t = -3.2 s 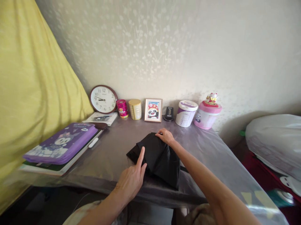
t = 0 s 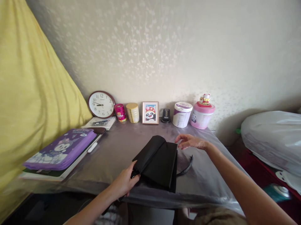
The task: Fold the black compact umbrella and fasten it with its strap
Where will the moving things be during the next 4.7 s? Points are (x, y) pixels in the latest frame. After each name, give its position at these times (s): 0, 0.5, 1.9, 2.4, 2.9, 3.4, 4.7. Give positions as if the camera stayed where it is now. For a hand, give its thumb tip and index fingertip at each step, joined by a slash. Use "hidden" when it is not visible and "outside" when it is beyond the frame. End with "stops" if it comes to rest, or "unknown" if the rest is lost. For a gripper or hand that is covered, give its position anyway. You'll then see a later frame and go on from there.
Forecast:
right hand: (180, 147)/(177, 142) (176, 156)/(170, 154) (159, 140)/(159, 141) (152, 142)/(151, 142) (151, 141)/(150, 141) (153, 145)/(150, 143) (180, 151)/(169, 149)

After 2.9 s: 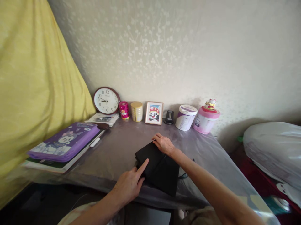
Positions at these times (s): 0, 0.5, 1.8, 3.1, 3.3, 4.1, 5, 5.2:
left hand: (141, 177)/(147, 160) (142, 178)/(145, 159) (140, 170)/(140, 157) (140, 173)/(139, 157) (141, 175)/(140, 158) (141, 175)/(146, 159) (141, 175)/(143, 158) (141, 175)/(143, 158)
right hand: (154, 141)/(153, 141) (156, 146)/(153, 143) (183, 154)/(172, 151) (160, 142)/(157, 143) (155, 142)/(153, 143) (158, 142)/(157, 138) (155, 152)/(151, 149) (159, 141)/(156, 138)

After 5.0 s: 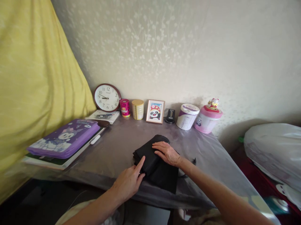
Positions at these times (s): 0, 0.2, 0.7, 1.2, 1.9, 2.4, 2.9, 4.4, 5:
right hand: (157, 151)/(152, 148) (160, 140)/(158, 137) (167, 141)/(164, 139) (181, 158)/(171, 152) (169, 147)/(165, 148) (156, 142)/(154, 142) (152, 142)/(152, 144) (163, 139)/(161, 135) (176, 143)/(172, 143)

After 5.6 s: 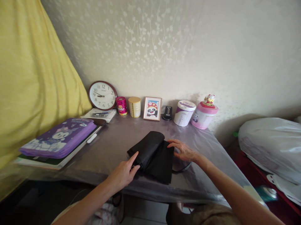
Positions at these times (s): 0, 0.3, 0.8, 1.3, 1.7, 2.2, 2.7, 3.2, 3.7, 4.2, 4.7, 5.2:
left hand: (138, 164)/(138, 152) (138, 164)/(138, 152) (138, 164)/(138, 152) (138, 166)/(138, 153) (139, 170)/(139, 155) (140, 172)/(143, 153) (139, 170)/(140, 153) (139, 169)/(140, 153) (139, 169)/(139, 153) (140, 167)/(139, 153) stops
right hand: (176, 153)/(168, 148) (174, 151)/(166, 150) (167, 143)/(163, 143) (160, 137)/(158, 138) (155, 137)/(153, 138) (151, 138)/(150, 139) (155, 147)/(150, 144) (167, 139)/(160, 135) (173, 139)/(168, 138) (172, 144)/(169, 141) (163, 147)/(159, 144) (166, 145)/(161, 144)

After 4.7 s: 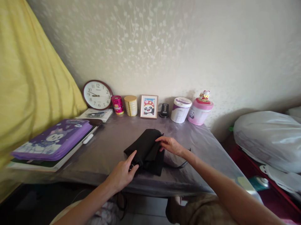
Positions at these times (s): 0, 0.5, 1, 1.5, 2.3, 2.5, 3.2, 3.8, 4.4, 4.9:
left hand: (137, 164)/(136, 151) (137, 163)/(136, 151) (137, 164)/(136, 150) (137, 164)/(136, 151) (137, 166)/(136, 152) (138, 166)/(135, 149) (139, 169)/(143, 154) (139, 165)/(139, 151) (139, 164)/(139, 150) (142, 165)/(142, 148)
right hand: (160, 144)/(156, 142) (163, 142)/(158, 141) (164, 144)/(155, 143) (164, 146)/(156, 146) (156, 138)/(151, 139) (151, 139)/(149, 139) (147, 139)/(147, 141) (156, 137)/(154, 133) (167, 135)/(162, 131) (159, 134)/(159, 136)

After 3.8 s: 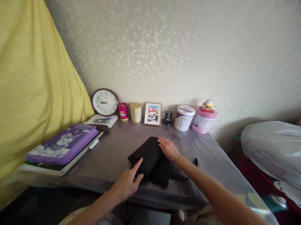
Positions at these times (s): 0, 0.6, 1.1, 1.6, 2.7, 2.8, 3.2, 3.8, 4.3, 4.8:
black compact umbrella: (149, 159) (150, 158) (151, 154) (157, 150) (161, 152) (162, 152) (165, 149) stops
left hand: (143, 173)/(143, 158) (142, 172)/(142, 158) (145, 173)/(146, 156) (153, 175)/(158, 156) (164, 176)/(163, 155) (166, 175)/(161, 156) (171, 171)/(171, 175) (174, 181)/(171, 173) (170, 179)/(162, 168) (177, 177)/(173, 179)
right hand: (160, 145)/(157, 140) (170, 143)/(165, 139) (163, 142)/(162, 144) (168, 137)/(167, 139) (167, 137)/(167, 139) (169, 136)/(167, 138) (173, 132)/(167, 133) (172, 131)/(173, 130) (171, 133)/(172, 132) (172, 131)/(170, 131)

